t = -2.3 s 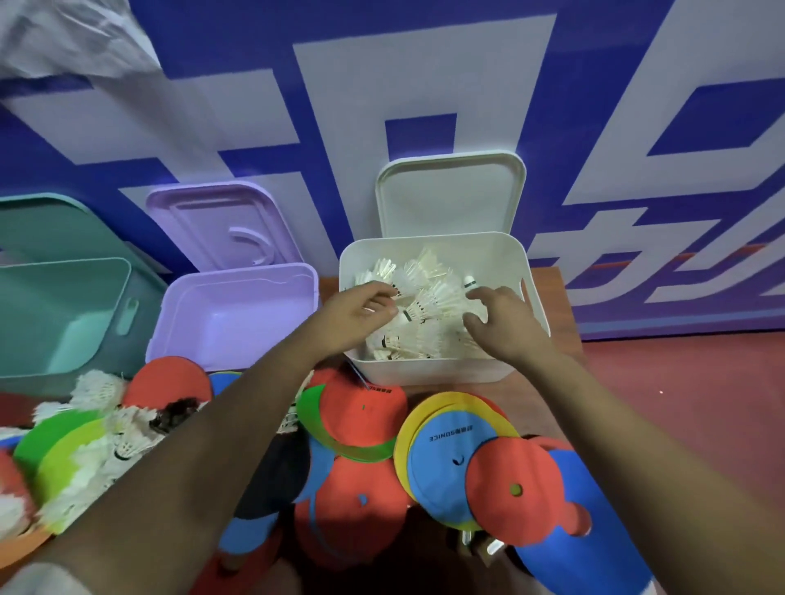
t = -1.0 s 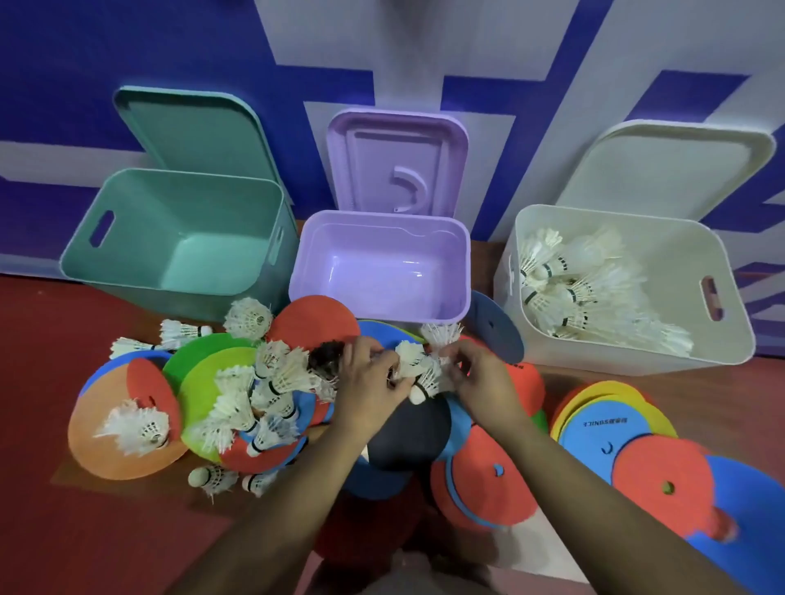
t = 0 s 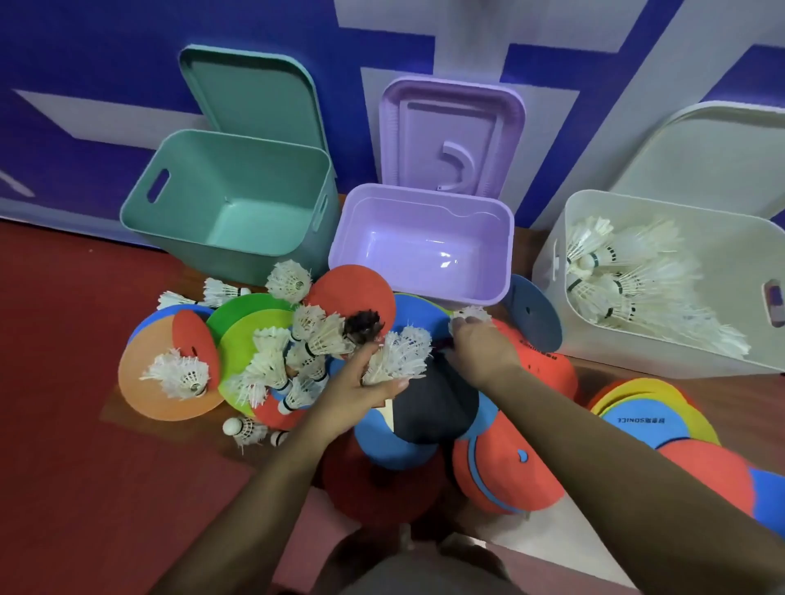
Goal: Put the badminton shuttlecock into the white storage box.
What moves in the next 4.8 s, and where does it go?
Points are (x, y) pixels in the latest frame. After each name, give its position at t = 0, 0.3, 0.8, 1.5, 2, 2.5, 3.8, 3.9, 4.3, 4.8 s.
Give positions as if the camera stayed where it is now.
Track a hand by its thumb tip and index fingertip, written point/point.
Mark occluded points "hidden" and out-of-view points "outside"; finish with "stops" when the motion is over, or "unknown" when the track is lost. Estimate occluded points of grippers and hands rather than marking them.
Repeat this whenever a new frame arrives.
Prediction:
black shuttlecock: (362, 326) (362, 326) (362, 326) (362, 326) (362, 326) (368, 341) (759, 270) (734, 272) (709, 257) (709, 264)
bunch of white shuttlecocks: (399, 356) (383, 362) (385, 372) (345, 387) (330, 401) (295, 393) (693, 264) (678, 263) (657, 260) (681, 263)
white shuttlecock: (470, 319) (461, 326) (425, 334) hidden hidden hidden hidden hidden hidden hidden
left hand: (410, 384)/(394, 345) (396, 390)/(378, 352) (401, 394)/(383, 355) (352, 412)/(343, 376) (353, 421)/(333, 371) (312, 416)/(294, 376) (668, 276)/(634, 221) (656, 289)/(615, 255) (635, 266)/(599, 252) (593, 260)/(593, 235)
right hand: (453, 350)/(457, 334) (455, 344)/(455, 331) (446, 337)/(446, 345) (419, 347)/(427, 360) (344, 371)/(355, 392) (375, 361)/(378, 346) (783, 266)/(773, 264) (758, 258)/(745, 267) (692, 286)/(691, 281) (706, 282)/(708, 265)

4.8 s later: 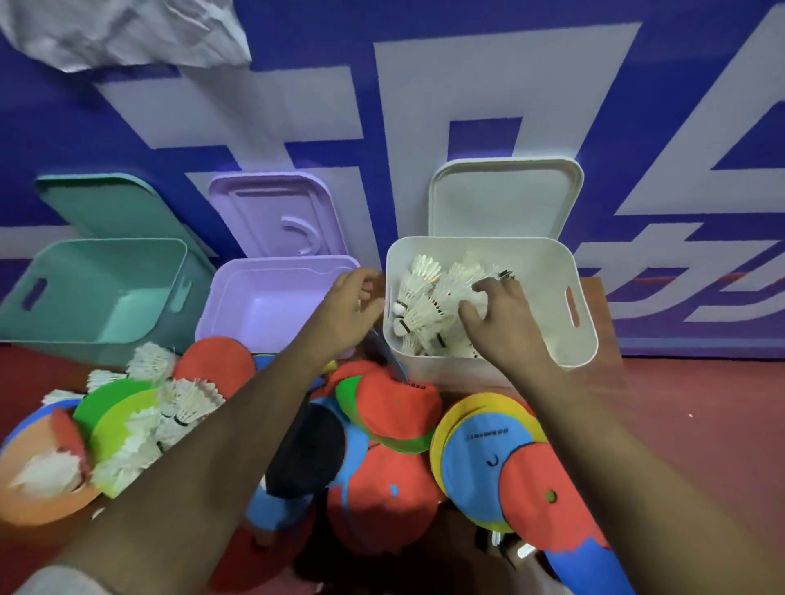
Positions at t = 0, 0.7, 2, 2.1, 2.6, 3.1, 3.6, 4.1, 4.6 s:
bunch of white shuttlecocks: (184, 409) (184, 409) (100, 448) (120, 440) (95, 450) (97, 462) (49, 465) (65, 459) (65, 461)
left hand: (379, 302)/(379, 280) (101, 500)/(100, 474) (98, 471)/(110, 429) (98, 468)/(106, 440) (89, 474)/(88, 455) (91, 498)/(118, 443) (58, 496)/(53, 463) (85, 492)/(80, 447) (82, 491)/(75, 455)
right hand: (465, 305)/(475, 289) (153, 449)/(181, 404) (94, 449)/(87, 447) (127, 444)/(137, 441) (169, 473)/(200, 455) (99, 473)/(111, 419) (170, 459)/(176, 451) (73, 461)/(83, 462) (185, 477)/(189, 477)

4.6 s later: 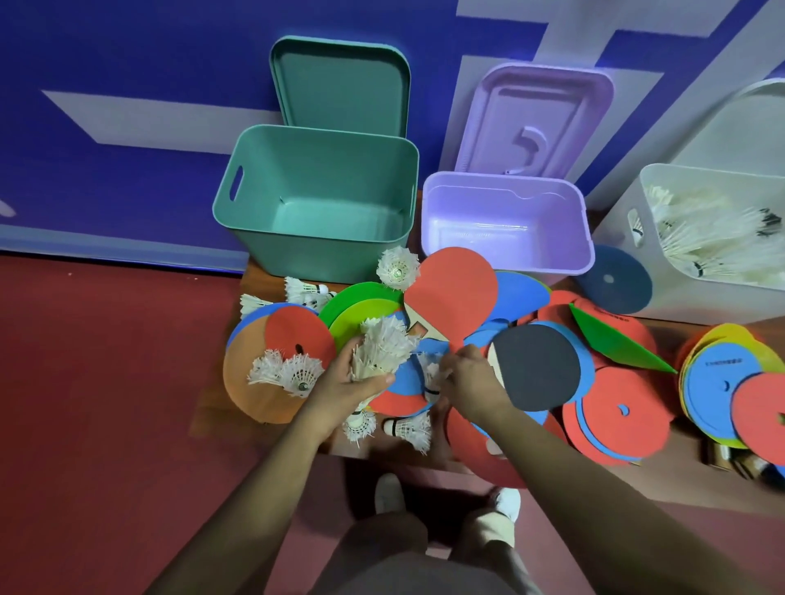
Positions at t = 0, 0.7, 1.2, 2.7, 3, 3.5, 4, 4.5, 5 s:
bunch of white shuttlecocks: (381, 348) (538, 311) outside outside hidden hidden hidden hidden hidden
bunch of white shuttlecocks: (359, 424) (359, 424) (359, 424) (359, 424) (359, 424) (362, 420) (363, 418) (344, 408) (244, 419)
white shuttlecock: (410, 431) (410, 431) (410, 431) (410, 431) (410, 431) (402, 427) (416, 411) hidden hidden
left hand: (391, 381)/(382, 345) (517, 350)/(513, 308) (780, 225)/(744, 200) (467, 359)/(474, 349) (368, 444)/(373, 428) (361, 428)/(353, 404) (346, 445)/(338, 431) (365, 429)/(359, 395) (250, 441)/(245, 417)
right hand: (446, 381)/(445, 382) (568, 307)/(554, 305) outside (629, 352)/(618, 340) (460, 427)/(459, 405) (413, 441)/(417, 425) (441, 412)/(430, 406) (348, 395)/(340, 391) (302, 396)/(302, 385)

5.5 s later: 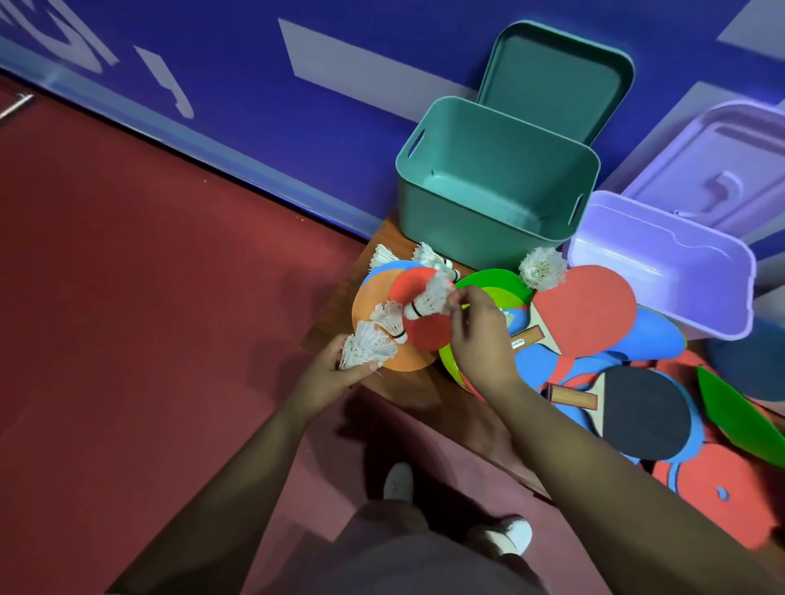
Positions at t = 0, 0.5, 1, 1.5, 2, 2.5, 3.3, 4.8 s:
bunch of white shuttlecocks: (367, 347) (354, 336) (338, 334) (372, 315) (437, 294) (468, 297) outside outside
white shuttlecock: (430, 297) (372, 322) hidden hidden hidden hidden hidden hidden
white shuttlecock: (390, 319) (388, 318) (387, 318) (415, 287) (451, 284) hidden hidden hidden
white shuttlecock: (496, 323) (496, 323) (496, 323) (496, 323) (493, 324) (540, 278) hidden hidden
left hand: (377, 367)/(371, 345) (364, 340)/(361, 316) (349, 336)/(343, 312) (382, 331)/(379, 300) (443, 307)/(443, 278) (471, 314)/(474, 283) outside outside
right hand: (457, 301)/(452, 306) (399, 302)/(386, 308) (394, 317)/(388, 290) (415, 300)/(419, 298) (496, 303)/(512, 287) (558, 279)/(555, 297) outside outside

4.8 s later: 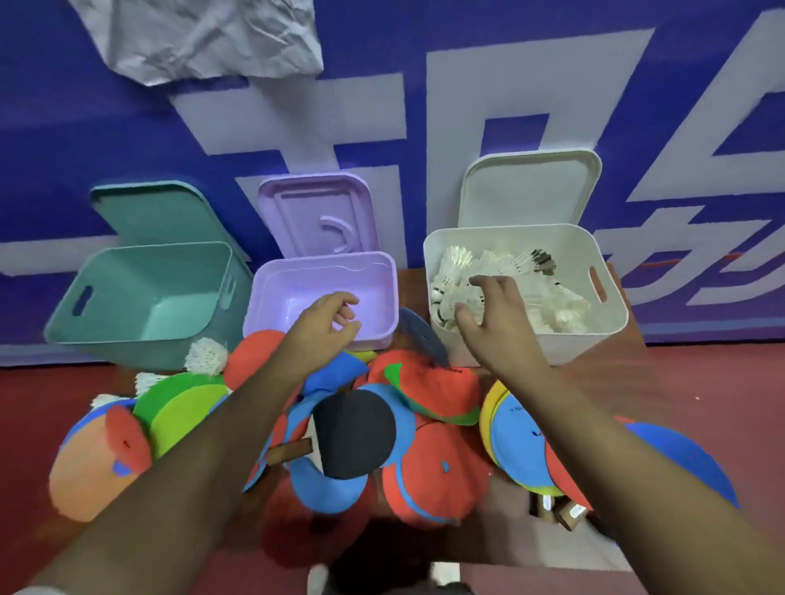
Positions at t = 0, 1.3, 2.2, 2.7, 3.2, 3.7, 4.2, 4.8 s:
bunch of white shuttlecocks: (206, 357) (188, 355) (189, 363) (187, 393) (160, 415) (149, 424) (183, 386) (380, 276)
left hand: (357, 325)/(359, 305) (174, 365)/(179, 365) (182, 449)/(204, 437) (187, 437)/(193, 407) (161, 433)/(175, 410) (158, 443)/(161, 410) (194, 405)/(197, 363) (362, 296)/(376, 242)
right hand: (462, 307)/(471, 284) (189, 367)/(195, 329) (189, 381)/(198, 367) (183, 396)/(187, 361) (185, 402)/(175, 398) (221, 431)/(243, 412) (202, 382)/(195, 374) (412, 283)/(416, 270)

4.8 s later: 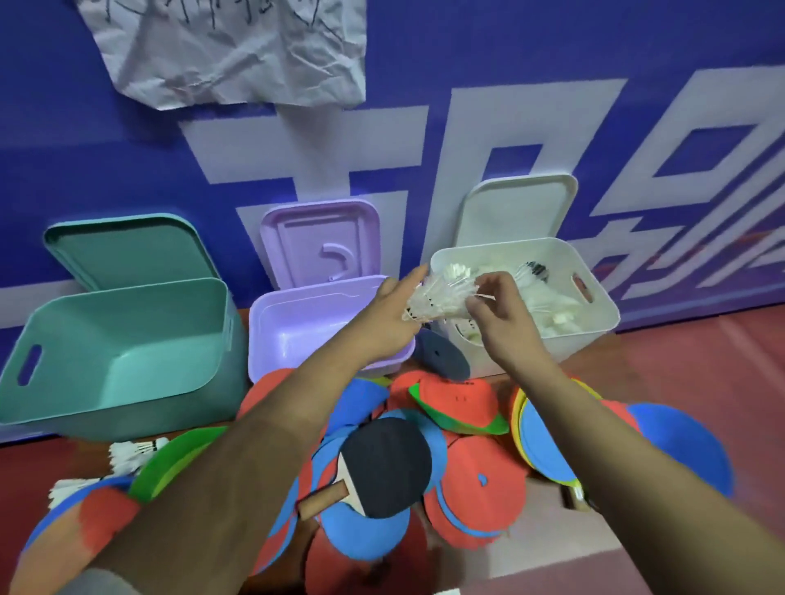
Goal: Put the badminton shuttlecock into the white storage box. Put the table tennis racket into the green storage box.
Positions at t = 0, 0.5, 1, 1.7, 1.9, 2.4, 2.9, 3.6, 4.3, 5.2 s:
black and red table tennis racket: (383, 467) (383, 467) (383, 467) (383, 467) (389, 463) (378, 449) (336, 422) (328, 427) (132, 372) (143, 376)
red table tennis racket: (266, 395) (266, 395) (266, 395) (266, 395) (266, 395) (266, 395) (266, 395) (271, 412) (107, 394) (140, 385)
bunch of white shuttlecocks: (440, 297) (507, 299) (494, 312) (515, 313) hidden hidden hidden hidden hidden hidden
left hand: (419, 318)/(427, 264) (479, 327)/(491, 308) (474, 319)/(473, 309) (368, 463)/(377, 449) (356, 517)/(349, 489) (334, 502)/(335, 477) (321, 486)/(329, 491) (251, 432)/(246, 430) (71, 383)/(82, 372) (113, 394)/(123, 394)
right hand: (473, 300)/(476, 288) (525, 303)/(529, 293) (514, 332)/(510, 330) (463, 436)/(462, 433) (430, 477)/(439, 466) (436, 444)/(426, 460) (371, 443)/(377, 440) (351, 462)/(355, 467) (163, 357)/(169, 350) (168, 388)/(190, 375)

